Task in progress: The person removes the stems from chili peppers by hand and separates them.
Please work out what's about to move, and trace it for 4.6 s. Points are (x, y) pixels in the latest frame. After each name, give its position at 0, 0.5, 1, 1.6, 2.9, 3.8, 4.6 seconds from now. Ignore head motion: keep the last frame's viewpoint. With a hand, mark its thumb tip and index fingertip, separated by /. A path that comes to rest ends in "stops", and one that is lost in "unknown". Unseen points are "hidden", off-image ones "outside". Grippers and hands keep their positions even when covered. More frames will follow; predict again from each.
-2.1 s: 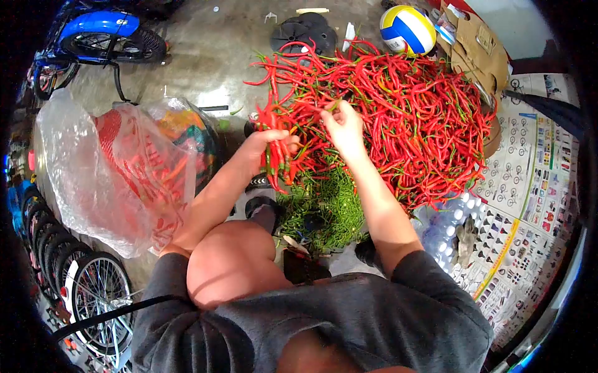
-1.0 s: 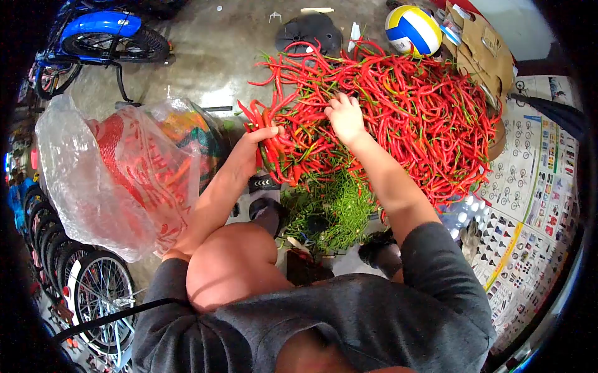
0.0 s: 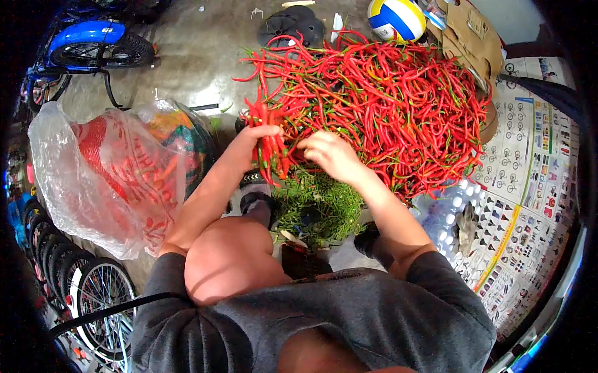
red chili pepper: hidden (319, 112) (293, 140) (288, 152) hidden hidden hidden
left hand: (277, 131)/(281, 131) (273, 127)/(278, 121) (284, 128)/(292, 120) (283, 140)/(293, 141) (279, 138)/(285, 138) (279, 140)/(290, 133) (267, 133)/(275, 121)
right hand: (308, 155)/(307, 145) (325, 128)/(330, 125) (323, 134)/(325, 133) (305, 142)/(302, 147) (292, 175)/(293, 170) (305, 156)/(312, 157) (348, 130)/(353, 124)

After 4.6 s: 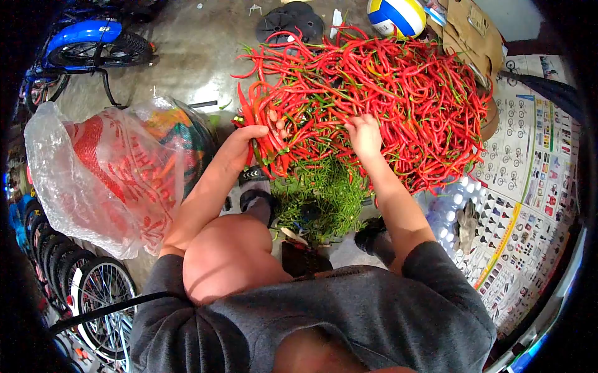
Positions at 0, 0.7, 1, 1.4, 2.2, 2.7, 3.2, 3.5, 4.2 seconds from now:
bunch of red chili peppers: (265, 140) (273, 140) (275, 141) (272, 139) (282, 145) (280, 139) (279, 137) (283, 140) (279, 133)
red chili pepper: (335, 121) (301, 130) (296, 137) (285, 137) hidden hidden hidden hidden hidden
red chili pepper: hidden hidden hidden hidden (315, 120) (295, 135) (298, 135) (301, 140) (297, 132)
left hand: (265, 129)/(274, 118) (276, 128)/(283, 119) (283, 131)/(291, 121) (276, 125)/(283, 122) (282, 135)/(294, 130) (281, 127)/(289, 118) (283, 125)/(288, 115) (284, 128)/(292, 122) (281, 122)/(286, 114)
right hand: (347, 126)/(353, 121) (313, 150)/(319, 144) (310, 155)/(318, 155) (334, 118)/(334, 107) (324, 140)/(323, 133) (309, 153)/(310, 140) (317, 149)/(318, 146) (320, 166)/(316, 168) (306, 157)/(308, 163)

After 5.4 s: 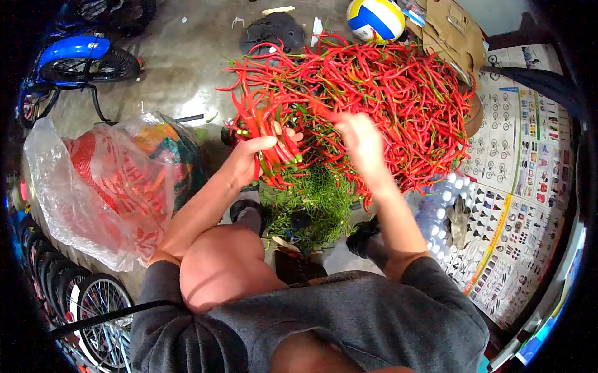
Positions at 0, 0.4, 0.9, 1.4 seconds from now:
red chili pepper: (320, 110) (288, 138) (289, 158) (282, 147)
right hand: (342, 128)/(341, 117) (308, 157)/(313, 151) (316, 188)/(312, 184) (360, 104)/(367, 98)

